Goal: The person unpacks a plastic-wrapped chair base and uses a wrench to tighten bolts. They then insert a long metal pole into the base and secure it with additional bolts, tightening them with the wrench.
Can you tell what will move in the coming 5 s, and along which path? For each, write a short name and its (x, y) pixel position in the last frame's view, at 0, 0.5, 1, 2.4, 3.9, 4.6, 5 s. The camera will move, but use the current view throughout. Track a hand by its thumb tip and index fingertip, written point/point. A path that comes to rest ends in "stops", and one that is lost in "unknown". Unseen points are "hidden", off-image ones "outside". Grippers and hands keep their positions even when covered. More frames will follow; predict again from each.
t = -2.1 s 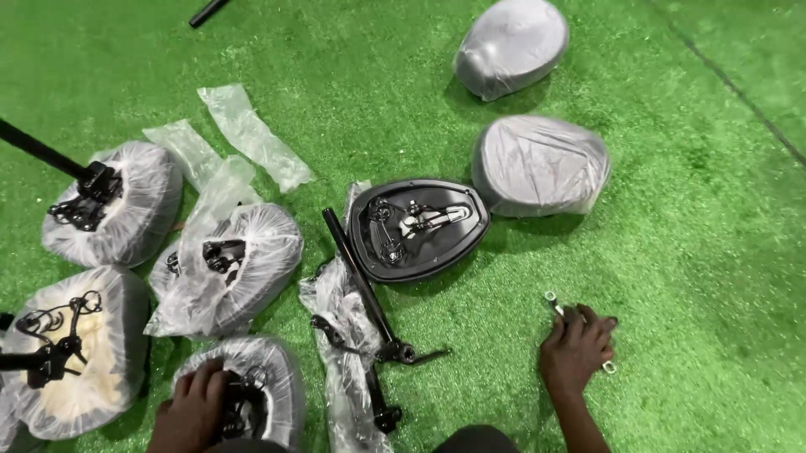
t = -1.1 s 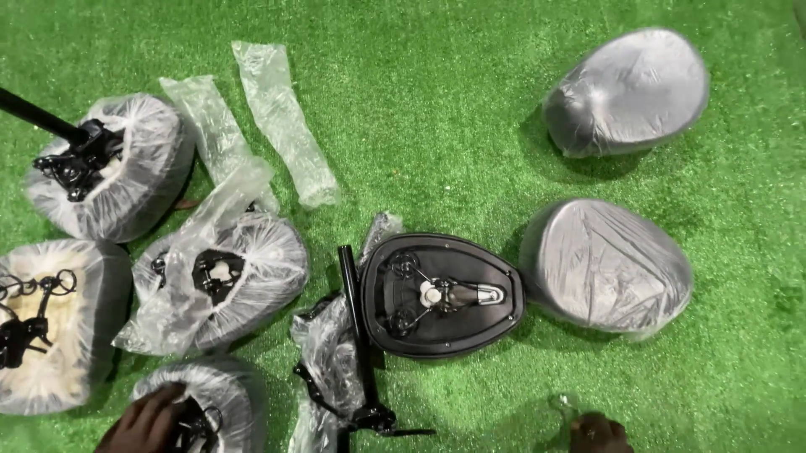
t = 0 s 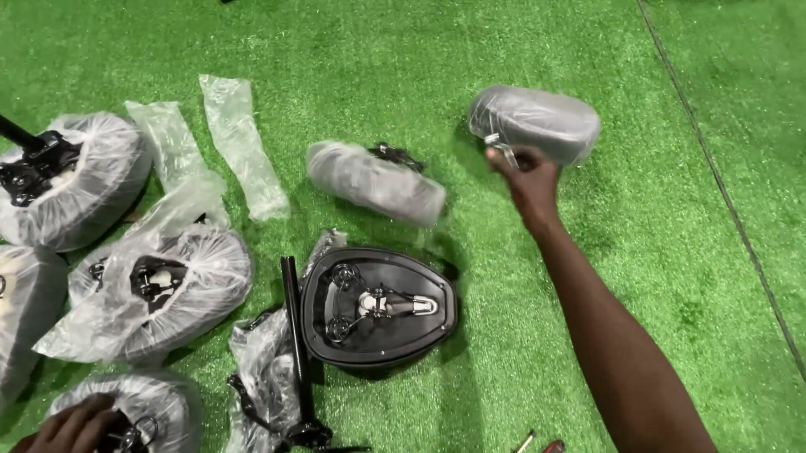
silver wrench: (506, 154) (560, 193) (429, 220) (323, 451) outside outside outside
plastic-wrapped saddle with exposed springs: (126, 415) (136, 424) outside outside outside outside outside
grey plastic-wrapped saddle: (534, 123) (538, 132) (303, 193) stops
left hand: (112, 437)/(114, 409) (122, 450)/(124, 413) outside/(120, 421) outside outside outside outside
right hand: (491, 155)/(504, 153) (571, 144)/(567, 157) (406, 227)/(427, 224) outside/(318, 451) outside outside outside

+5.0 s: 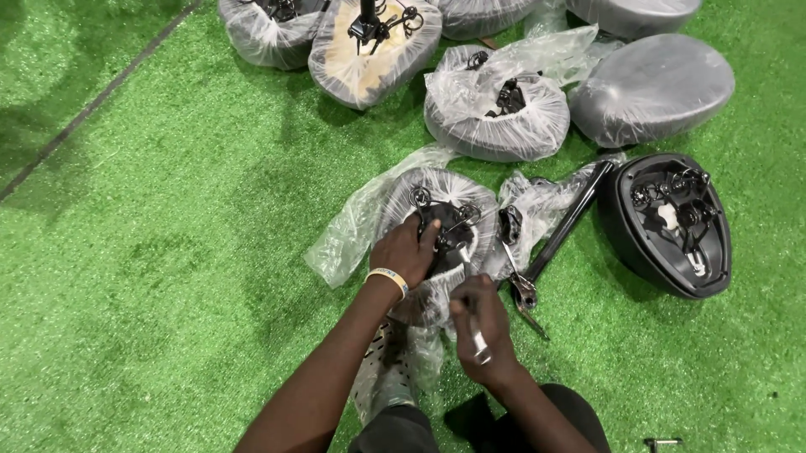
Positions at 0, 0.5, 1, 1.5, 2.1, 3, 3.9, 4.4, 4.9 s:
silver wrench: (475, 321) (495, 212) (495, 206) (471, 262) (492, 228) (434, 320) (516, 258) (443, 187) (448, 156)
plastic-wrapped saddle with exposed springs: (436, 244) (435, 242) (431, 238) (427, 242) (427, 241) (425, 237) (404, 240) (403, 240) (412, 229)
left hand: (433, 225)/(417, 232) (431, 222)/(426, 240) (427, 219)/(423, 238) (420, 221)/(415, 239) (417, 221)/(417, 236) (416, 217)/(415, 235) (406, 234)/(395, 199) (390, 250)/(377, 222) (398, 233)/(403, 220)
right hand: (454, 298)/(455, 298) (506, 186)/(486, 207) (502, 184)/(483, 203) (452, 250)/(443, 259) (498, 204)/(483, 216) (399, 302)/(421, 310) (529, 241)/(508, 232) (439, 169)/(425, 205) (437, 137)/(435, 165)

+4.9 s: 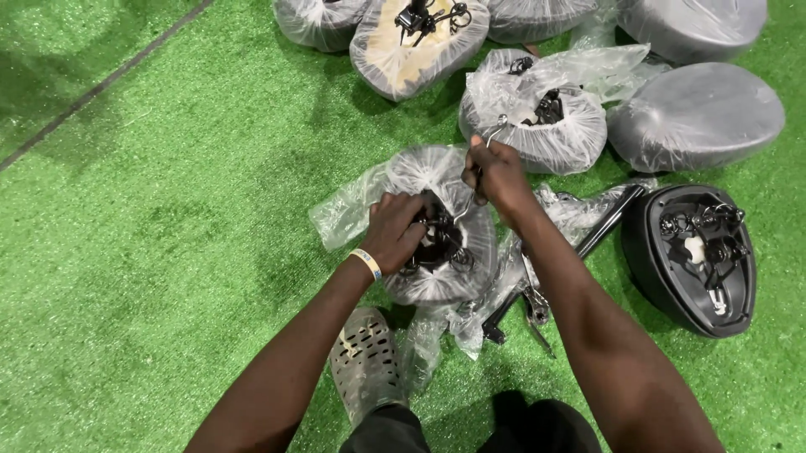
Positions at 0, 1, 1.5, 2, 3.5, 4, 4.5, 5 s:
silver wrench: (484, 157) (494, 197) (470, 306) (507, 213) (465, 233) (462, 236) (463, 232) (471, 249)
left hand: (421, 228)/(427, 216) (420, 214)/(418, 218) (420, 213)/(414, 229) (420, 214)/(415, 232) (415, 221)/(417, 228) (422, 220)/(419, 235) (418, 227)/(419, 233) (424, 222)/(415, 241)
right hand: (475, 137)/(469, 164) (497, 178)/(481, 211) (444, 276)/(457, 295) (503, 189)/(485, 220) (464, 245)/(456, 239) (468, 237)/(468, 234) (468, 253)/(481, 257) (468, 253)/(469, 250)

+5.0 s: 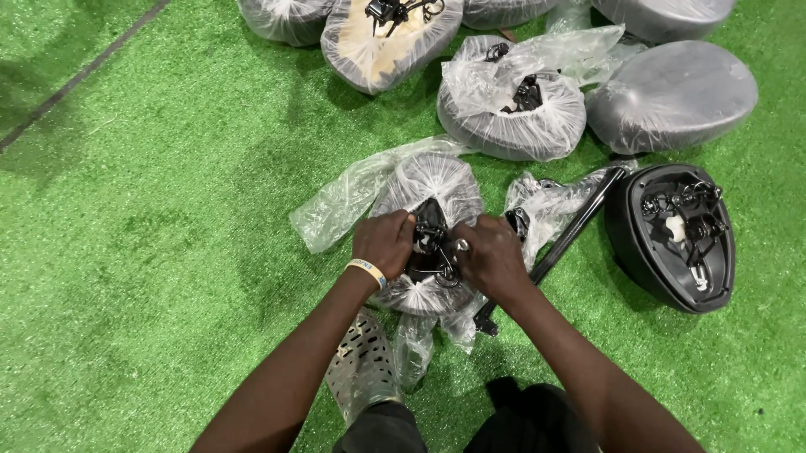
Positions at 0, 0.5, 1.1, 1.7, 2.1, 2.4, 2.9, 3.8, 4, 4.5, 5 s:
silver wrench: (461, 244) (455, 237) (452, 235) (457, 251) (452, 235) (460, 239) (467, 255) (446, 252) (457, 237) stops
left hand: (412, 219)/(404, 239) (408, 223)/(410, 224) (405, 222)/(406, 230) (420, 216)/(398, 244) (407, 225)/(407, 231) (418, 218)/(400, 248) (411, 221)/(409, 223) (415, 215)/(397, 240) (411, 217)/(395, 246) (412, 219)/(405, 231) (415, 220)/(398, 243)
right hand: (459, 248)/(459, 245) (457, 253)/(475, 263) (457, 255)/(466, 256) (458, 252)/(453, 242) (454, 254)/(472, 261) (449, 254)/(458, 244) (452, 246)/(453, 244) (449, 260)/(452, 250) (448, 255)/(452, 242) (449, 263)/(462, 243) (454, 256)/(457, 239)

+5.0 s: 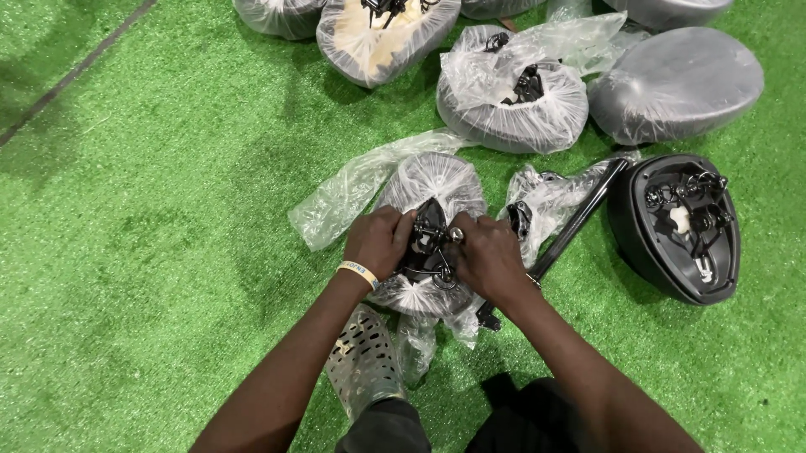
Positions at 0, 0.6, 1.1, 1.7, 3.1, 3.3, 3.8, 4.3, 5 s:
silver wrench: (456, 234) (478, 231) (486, 290) (550, 272) (458, 233) (464, 233) (483, 227) (443, 200) (551, 224)
left hand: (413, 216)/(397, 239) (412, 212)/(400, 221) (438, 242)/(458, 279) (421, 231)/(419, 220) (409, 214)/(407, 229) (408, 214)/(403, 228) (385, 208)/(398, 221) (407, 181)/(420, 201) (417, 243)/(401, 237)
right hand: (454, 251)/(456, 234) (458, 235)/(468, 232) (443, 293)/(444, 278) (542, 265)/(512, 263) (455, 242)/(452, 236) (448, 241)/(449, 233) (460, 229)/(465, 220) (418, 217)/(423, 194) (564, 211)/(557, 213)

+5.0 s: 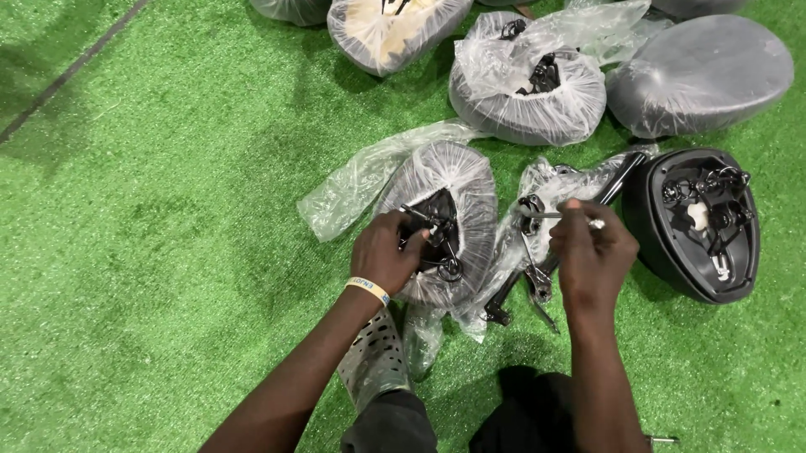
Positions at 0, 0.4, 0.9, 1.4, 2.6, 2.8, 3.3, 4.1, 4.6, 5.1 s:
silver wrench: (560, 218) (477, 232) (471, 227) (573, 151) (386, 234) (374, 217) (380, 218) (412, 210) (409, 202) (410, 211)
plastic-wrapped saddle with exposed springs: (437, 224) (440, 218) (443, 219) (438, 215) (440, 217) (443, 213) (444, 208) stops
left hand: (423, 235)/(406, 228) (429, 219)/(420, 212) (384, 204)/(381, 204) (390, 240)/(398, 252) (387, 196)/(394, 215) (380, 201)/(386, 217) (398, 190)/(398, 220) (423, 199)/(426, 231) (418, 216)/(427, 228) (419, 210)/(415, 251)
right hand: (575, 204)/(567, 207) (492, 266)/(482, 249) (481, 259)/(476, 252) (557, 180)/(552, 176) (442, 234)/(438, 220) (424, 239)/(428, 227) (445, 230)/(441, 224) (444, 219)/(439, 216) (415, 225)/(423, 230) (425, 244)/(433, 236)

